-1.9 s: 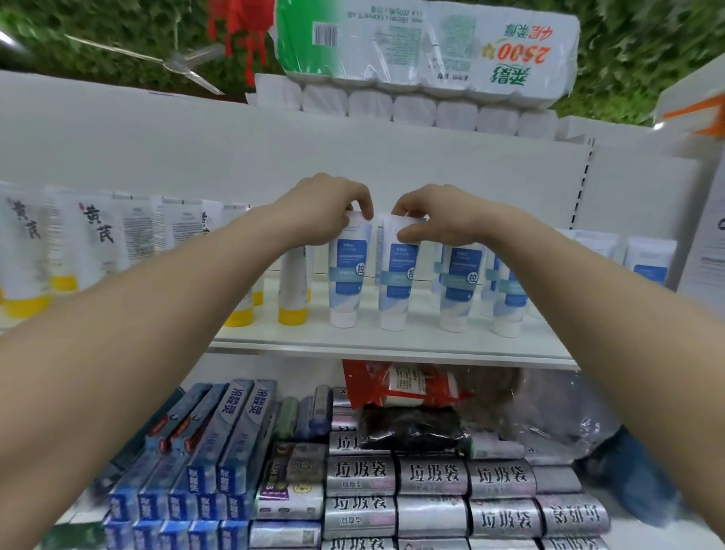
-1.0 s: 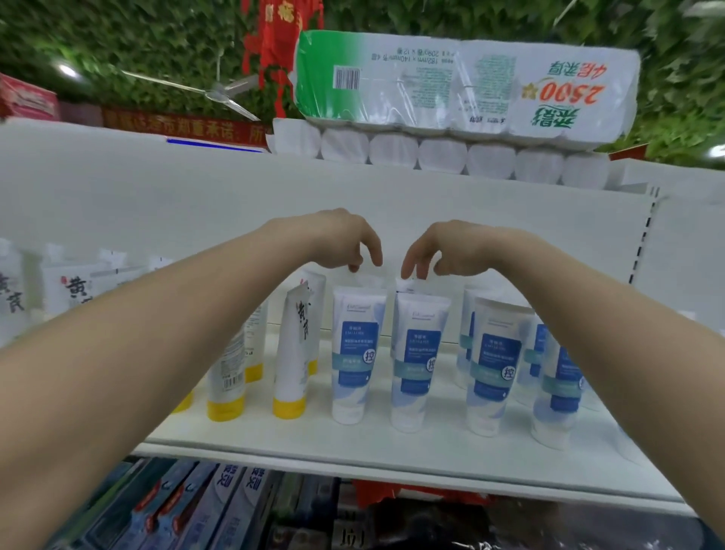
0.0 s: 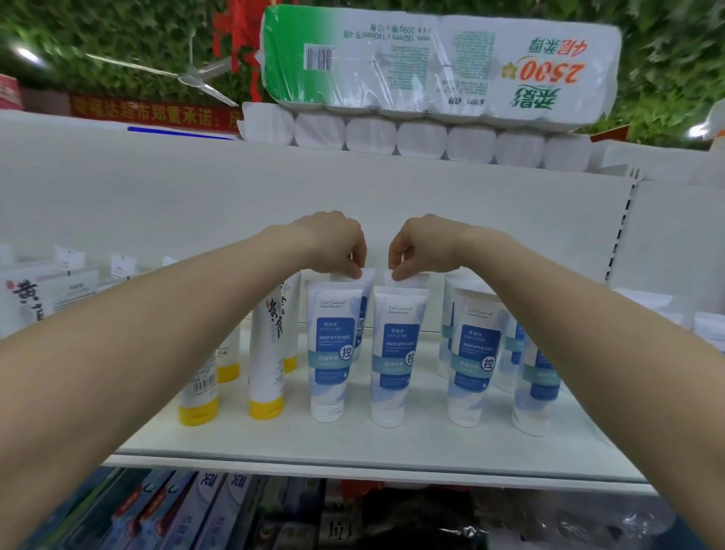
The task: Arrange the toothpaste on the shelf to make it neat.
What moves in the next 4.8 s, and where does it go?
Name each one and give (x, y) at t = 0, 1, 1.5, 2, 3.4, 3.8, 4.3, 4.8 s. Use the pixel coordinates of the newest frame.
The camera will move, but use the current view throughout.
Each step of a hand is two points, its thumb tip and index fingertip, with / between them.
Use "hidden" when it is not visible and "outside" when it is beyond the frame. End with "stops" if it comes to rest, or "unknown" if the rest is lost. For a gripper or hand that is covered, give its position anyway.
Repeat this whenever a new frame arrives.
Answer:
white and blue tube: (406, 282) (380, 330) (380, 330) (380, 330) (380, 330) (380, 330) (380, 330) hidden
white tube with yellow cap: (199, 391) (199, 391) (199, 391) (199, 391) (188, 355) (199, 353) (203, 352) (205, 354)
white tube with yellow cap: (291, 320) (291, 320) (291, 320) (287, 318) (232, 334) hidden hidden hidden
white tube with yellow cap: (229, 355) (229, 355) (229, 355) (202, 320) (170, 320) hidden hidden hidden
left hand: (360, 271)/(359, 264) (191, 239)/(204, 240) (214, 255)/(233, 255) (217, 269)/(221, 271) (148, 264)/(195, 276) (193, 296)/(206, 283) (207, 293)/(213, 280) (63, 235)/(86, 226)
right hand: (391, 276)/(391, 271) (276, 245)/(269, 246) (286, 255)/(271, 260) (287, 273)/(267, 276) (264, 294)/(233, 297) (254, 293)/(247, 284) (257, 294)/(254, 284) (127, 242)/(148, 244)

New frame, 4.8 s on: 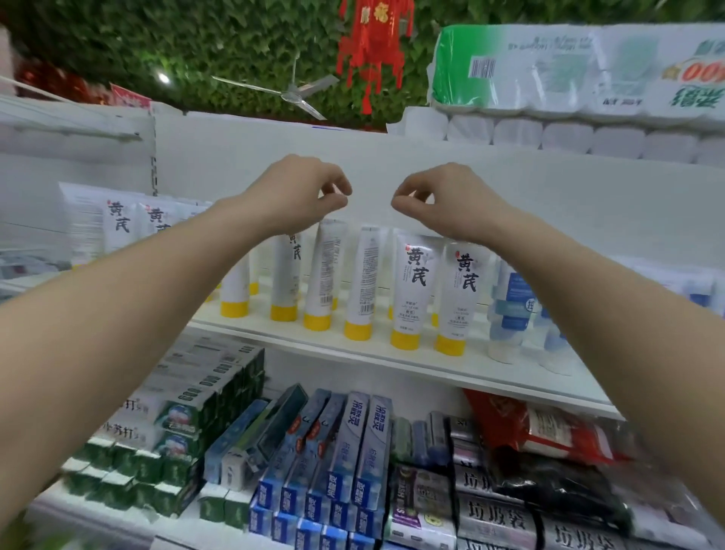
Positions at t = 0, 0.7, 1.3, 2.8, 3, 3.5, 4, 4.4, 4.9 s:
white tube with yellow cap: (236, 286) (236, 286) (236, 286) (236, 286) (236, 286) (236, 286) (236, 286) (236, 286) (246, 265)
white tube with yellow cap: hidden (379, 280) (379, 280) (366, 235) (366, 235) (363, 232) (358, 228) hidden hidden
white tube with yellow cap: hidden (339, 268) (339, 268) (323, 262) (319, 259) (319, 260) stops
left hand: (344, 192)/(349, 188) (313, 225)/(334, 218) (320, 236)/(332, 224) (338, 219)/(346, 222) (346, 213)/(328, 222) (320, 221)/(328, 221) (311, 191)/(322, 194) (247, 180)/(267, 194) (242, 211)/(250, 211)
right hand: (391, 198)/(391, 204) (354, 240)/(342, 236) (363, 240)/(344, 235) (373, 225)/(353, 230) (374, 227)/(353, 231) (369, 225)/(350, 229) (360, 205)/(343, 208) (282, 215)/(270, 210) (274, 221)/(270, 215)

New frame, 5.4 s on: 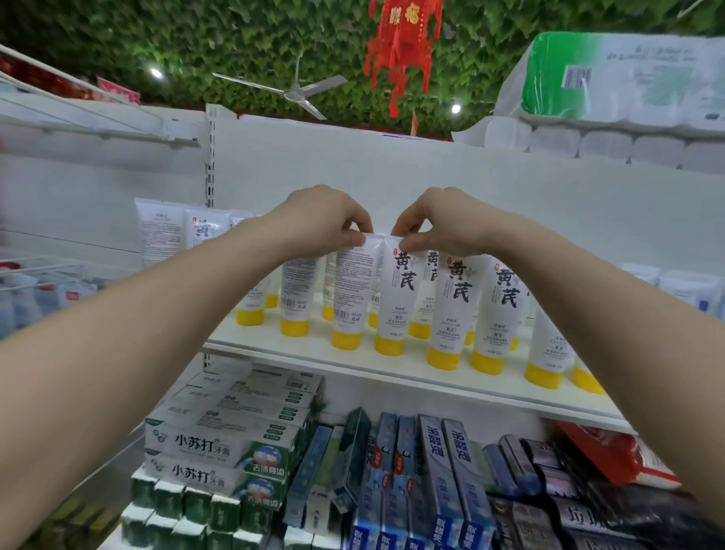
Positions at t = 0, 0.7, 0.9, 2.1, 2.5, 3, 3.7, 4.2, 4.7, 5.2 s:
white tube with yellow cap: (398, 296) (347, 301) stops
white tube with yellow cap: (353, 293) (398, 295) (398, 295) (382, 298) stops
white tube with yellow cap: (297, 295) (297, 295) (297, 295) (297, 295) (297, 295) (297, 295) (282, 276) (271, 280) (282, 277) (288, 281)
white tube with yellow cap: (253, 303) (253, 303) (253, 303) (253, 303) (253, 303) (253, 303) (245, 271) (247, 273) stops
left hand: (365, 233)/(370, 233) (350, 245)/(363, 241) (352, 223)/(361, 217) (346, 228)/(342, 228) (337, 226)/(349, 228) (319, 187)/(330, 185) (247, 229)/(260, 231) (237, 225)/(255, 229) (235, 226)/(252, 229) (232, 199)/(248, 203)
right hand: (401, 245)/(392, 240) (399, 246)/(390, 240) (400, 230)/(394, 232) (378, 239)/(374, 235) (382, 239)/(381, 234) (362, 204)/(357, 205) (296, 227)/(281, 236) (279, 231)/(280, 228) (284, 231)/(292, 223) (279, 201)/(291, 208)

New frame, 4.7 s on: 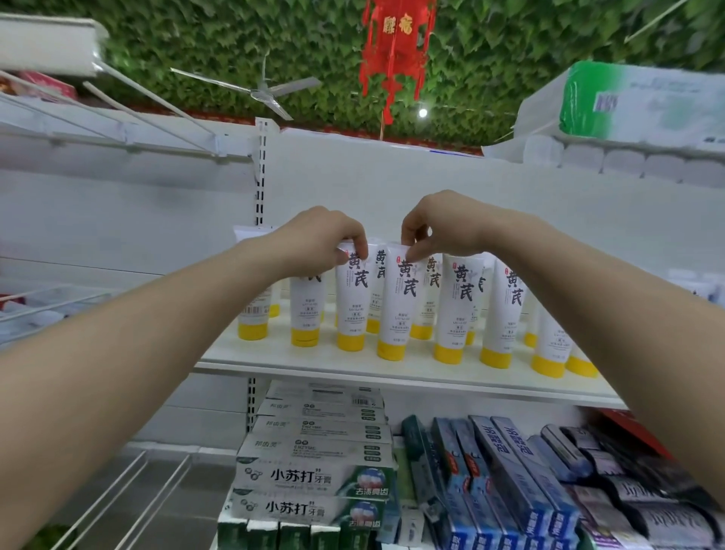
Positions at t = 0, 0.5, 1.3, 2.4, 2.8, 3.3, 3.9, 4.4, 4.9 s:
white tube with yellow cap: (255, 311) (255, 311) (255, 311) (255, 311) (255, 311) (255, 311) (255, 311) (255, 311) (257, 284)
white tube with yellow cap: hidden hidden (379, 261) (366, 243) (366, 243) (366, 243) (366, 243) (366, 243) hidden
white tube with yellow cap: hidden hidden (353, 249) (347, 285) stops
white tube with yellow cap: hidden hidden hidden (315, 237) (315, 240) (303, 244) (297, 271) (293, 276) (293, 276)
white tube with yellow cap: hidden hidden hidden (275, 288) (272, 227) (255, 227) (250, 219) (236, 285) (236, 285)
left hand: (349, 253)/(366, 255) (348, 226)/(363, 230) (365, 227)/(360, 240) (305, 205)/(317, 201) (271, 229)/(279, 226) (268, 219)/(274, 231) (259, 231)/(269, 231) (258, 206)/(272, 212) (243, 224)/(275, 231)
right hand: (404, 257)/(407, 248) (397, 227)/(401, 232) (399, 241)/(384, 247) (361, 211)/(346, 218) (319, 232)/(305, 238) (310, 228)/(296, 236) (308, 229)/(293, 232) (314, 225)/(295, 231) (277, 234)/(278, 239)

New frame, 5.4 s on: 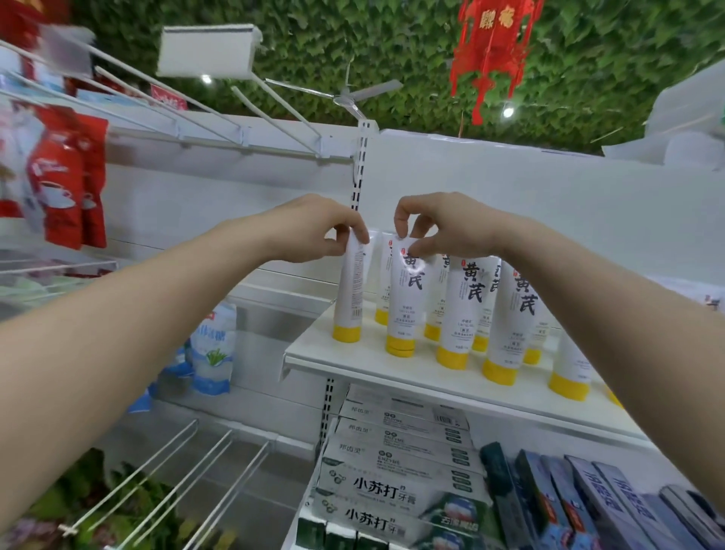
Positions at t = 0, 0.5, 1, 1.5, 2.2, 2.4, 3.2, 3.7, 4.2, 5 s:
white tube with yellow cap: (352, 286) (340, 282) (342, 280) (347, 284) (346, 291) (346, 291) (346, 291) (337, 283) (336, 283) (353, 309)
white tube with yellow cap: (347, 287) (347, 287) (347, 287) (347, 287) (347, 287) (348, 219) (356, 225) (359, 255) (362, 286) hidden
left hand: (345, 245)/(369, 241) (359, 250)/(367, 234) (348, 282)/(339, 246) (344, 310)/(352, 291) (348, 239)/(357, 213) (354, 251)/(363, 233) (357, 248)/(367, 223) (356, 234)/(345, 215) (355, 289)/(348, 245) (466, 229)/(470, 218)
right hand: (410, 253)/(403, 236) (406, 258)/(390, 230) (406, 256)/(395, 241) (399, 255)/(396, 242) (398, 236)/(390, 221) (395, 241)/(392, 239) (399, 241)/(393, 234) (384, 261)/(392, 251) (395, 266)/(397, 250) (521, 249)/(509, 234)

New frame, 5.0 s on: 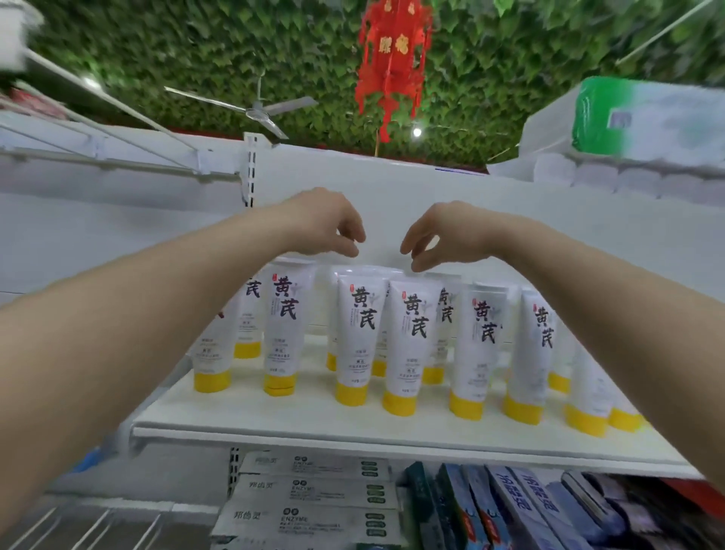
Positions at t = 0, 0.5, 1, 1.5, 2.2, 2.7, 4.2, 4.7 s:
white tube with yellow cap: (215, 346) (215, 346) (215, 346) (215, 346) (215, 346) (215, 346) (217, 323) (217, 342)
white tube with yellow cap: (334, 318) (360, 269) (333, 310) stops
white tube with yellow cap: (250, 315) (250, 315) (250, 315) (250, 315) (274, 258) (277, 258) hidden hidden
white tube with yellow cap: hidden hidden hidden hidden (251, 300) (246, 304) (239, 326) (239, 326)
left hand: (357, 250)/(362, 237) (353, 275)/(356, 272) (340, 271)/(343, 271) (349, 251)/(352, 252) (247, 260)/(249, 259) (246, 256)/(250, 256) (235, 286)/(230, 284) (321, 270)/(322, 249)
right hand: (412, 268)/(402, 253) (394, 280)/(393, 278) (392, 280)/(390, 276) (369, 265)/(366, 258) (296, 259)/(292, 255) (301, 259)/(296, 258) (285, 280)/(287, 272) (362, 253)/(360, 251)

